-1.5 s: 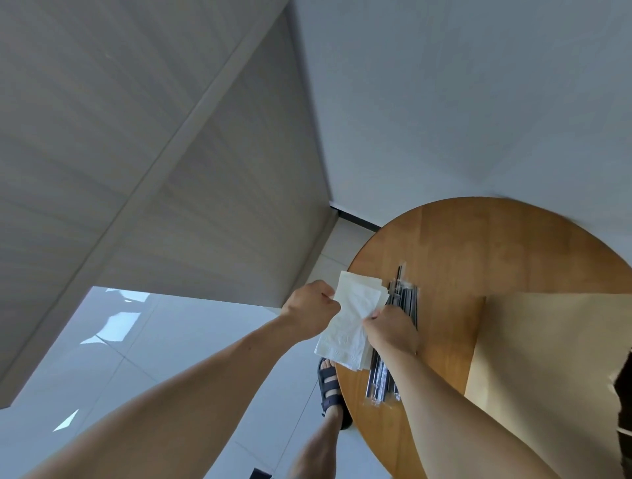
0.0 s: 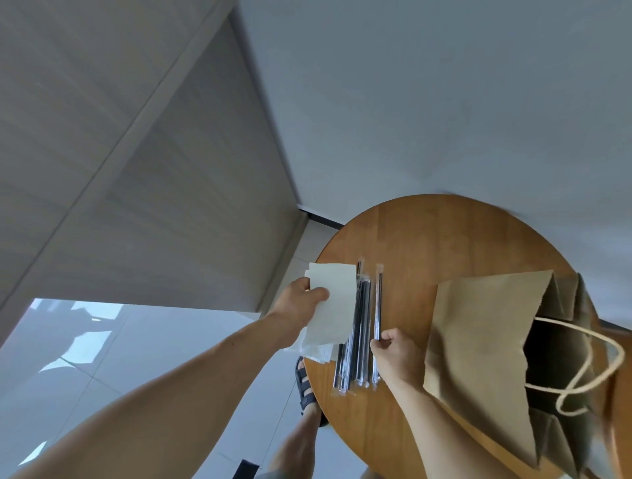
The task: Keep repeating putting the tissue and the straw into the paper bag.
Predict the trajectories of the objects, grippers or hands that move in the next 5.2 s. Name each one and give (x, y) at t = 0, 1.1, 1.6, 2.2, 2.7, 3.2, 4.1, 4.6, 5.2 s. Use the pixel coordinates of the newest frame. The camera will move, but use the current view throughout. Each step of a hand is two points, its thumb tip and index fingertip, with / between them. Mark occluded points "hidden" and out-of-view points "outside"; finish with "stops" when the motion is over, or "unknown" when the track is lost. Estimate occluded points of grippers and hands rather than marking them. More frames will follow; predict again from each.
brown paper bag: (513, 360) (513, 360) (513, 360) (500, 359) (515, 389) (520, 366) (514, 368) (503, 352) (514, 361)
white tissue: (332, 302) (552, 256) outside outside (546, 334) hidden hidden hidden hidden
wrapped black straw: (377, 324) (535, 281) outside outside (546, 329) hidden hidden hidden hidden
left hand: (325, 292)/(325, 289) (562, 238)/(560, 225) outside (529, 379)/(496, 348) (480, 329)/(478, 354) (472, 332)/(467, 367) (520, 371)/(520, 387) (586, 439)/(561, 393) (538, 342)/(532, 344)
right hand: (375, 338)/(380, 335) (550, 274)/(560, 248) outside outside (544, 353)/(552, 355) (484, 341)/(483, 347) outside (571, 363)/(529, 365) (610, 357)/(603, 328)

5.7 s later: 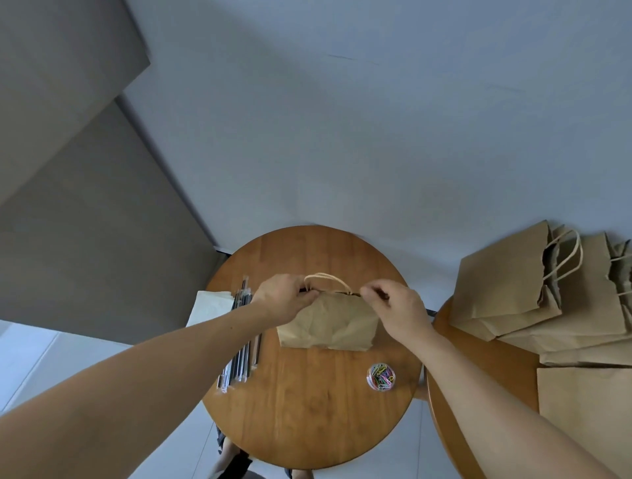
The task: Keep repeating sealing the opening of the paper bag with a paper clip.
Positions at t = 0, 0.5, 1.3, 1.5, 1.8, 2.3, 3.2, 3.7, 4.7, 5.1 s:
green paper clip: hidden hidden hidden hidden (375, 346) (343, 308) (329, 283) hidden hidden hidden
right hand: (364, 288)/(362, 289) (390, 372)/(392, 384) (388, 369)/(387, 374) (386, 372)/(385, 366) (373, 353)/(380, 354) (336, 312)/(347, 312) (332, 282)/(326, 279) (331, 287)/(327, 284) (331, 297)/(333, 293) (328, 294)/(332, 291)

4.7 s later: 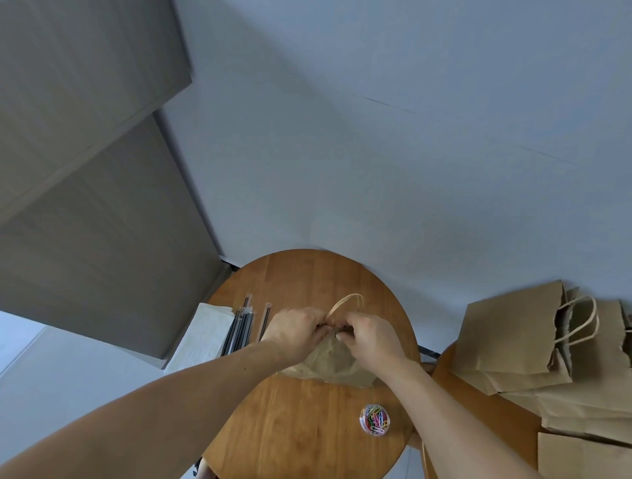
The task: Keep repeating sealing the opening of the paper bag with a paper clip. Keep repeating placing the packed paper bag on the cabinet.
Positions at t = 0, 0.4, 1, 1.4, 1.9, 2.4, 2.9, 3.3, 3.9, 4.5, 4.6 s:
brown paper bag: (329, 358) (329, 357) (331, 355) (330, 351) (271, 243) hidden hidden outside outside outside outside
left hand: (327, 322)/(326, 327) (327, 322)/(326, 327) (283, 342)/(289, 310) (279, 323)/(273, 335) (184, 187)/(186, 212) unknown
right hand: (336, 331)/(338, 327) (334, 328)/(338, 324) (372, 355)/(382, 316) (380, 334)/(382, 339) (365, 189)/(369, 207) unknown

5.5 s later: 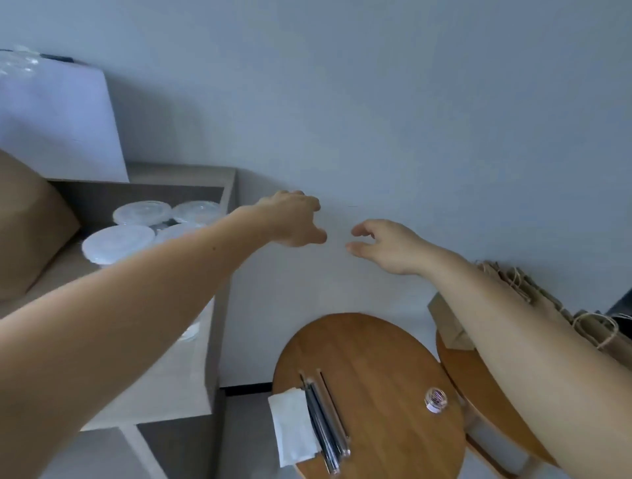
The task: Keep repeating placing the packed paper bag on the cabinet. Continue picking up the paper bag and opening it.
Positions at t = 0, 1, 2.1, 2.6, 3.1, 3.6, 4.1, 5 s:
brown paper bag: (597, 346) (597, 346) (566, 350) (429, 341) (399, 363) (399, 367) (399, 363) (396, 362)
left hand: (326, 232)/(317, 203) (496, 305)/(488, 288) (492, 312)/(478, 301) (413, 324)/(397, 312) (397, 362)/(377, 350) (407, 357)/(385, 358) (406, 363)/(390, 364) (402, 364)/(373, 358)
right hand: (347, 244)/(353, 229) (548, 325)/(550, 331) (578, 328)/(589, 330) (450, 326)/(456, 329) (410, 360)/(429, 368) (416, 360)/(411, 357) (417, 357)/(422, 360) (420, 354)/(419, 347)

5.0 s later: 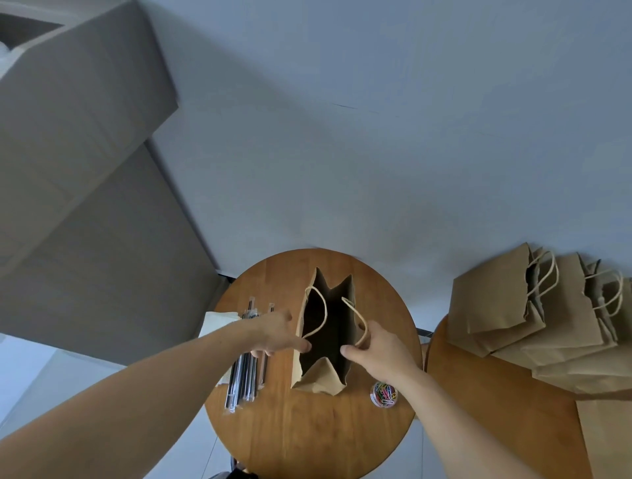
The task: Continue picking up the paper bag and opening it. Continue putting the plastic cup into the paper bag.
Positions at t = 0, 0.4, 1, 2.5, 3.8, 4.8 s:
clear lidded plastic cup: hidden hidden outside outside (329, 250) (324, 316)
left hand: (311, 347)/(295, 320) (282, 303)/(274, 282) (203, 234)/(201, 209) outside (305, 352)/(297, 312) (307, 326)/(306, 333)
right hand: (340, 345)/(356, 332) (362, 300)/(361, 277) (241, 222)/(244, 209) outside (319, 257)/(342, 212) (322, 336)/(317, 282)

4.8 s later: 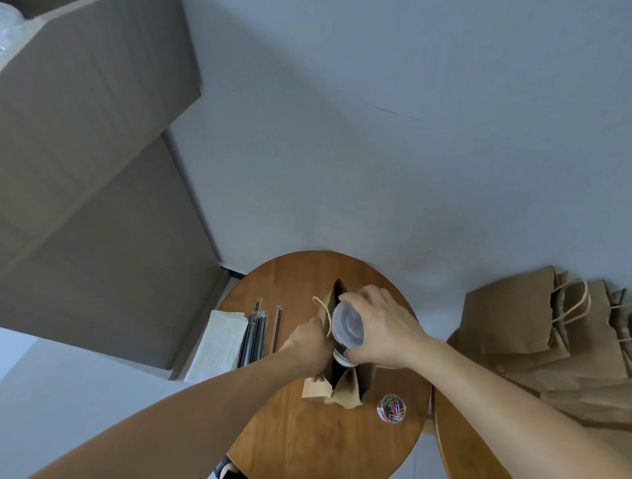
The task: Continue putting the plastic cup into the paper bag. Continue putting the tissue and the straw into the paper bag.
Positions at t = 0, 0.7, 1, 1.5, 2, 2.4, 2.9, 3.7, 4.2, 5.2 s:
brown paper bag: (339, 360) (350, 342) (345, 338) (331, 342) stops
clear lidded plastic cup: (348, 333) (330, 352) (321, 351) (331, 345) hidden hidden hidden hidden hidden hidden
white tissue: (217, 346) (217, 346) (217, 346) (217, 346) (217, 346) (215, 343) (215, 342) (234, 335) (229, 327) (263, 257)
wrapped black straw: (276, 332) (276, 332) (276, 332) (276, 332) (276, 332) (276, 332) (276, 332) (276, 332) (248, 311) (213, 246)
left hand: (325, 339)/(323, 346) (309, 339)/(305, 335) (299, 337)/(296, 332) (323, 349)/(314, 341) (227, 299)/(228, 302) (204, 325)/(206, 320) (203, 327)/(206, 322) (229, 324)/(231, 325) (225, 314)/(227, 312) (271, 251)/(274, 246)
right hand: (344, 353)/(340, 295) (329, 366)/(330, 327) (319, 362)/(320, 326) (340, 309)/(332, 301) (253, 311)/(254, 321) (228, 340)/(239, 353) (239, 345)/(239, 355) (274, 336)/(278, 338) (264, 355)/(269, 352) (276, 269)/(291, 255)

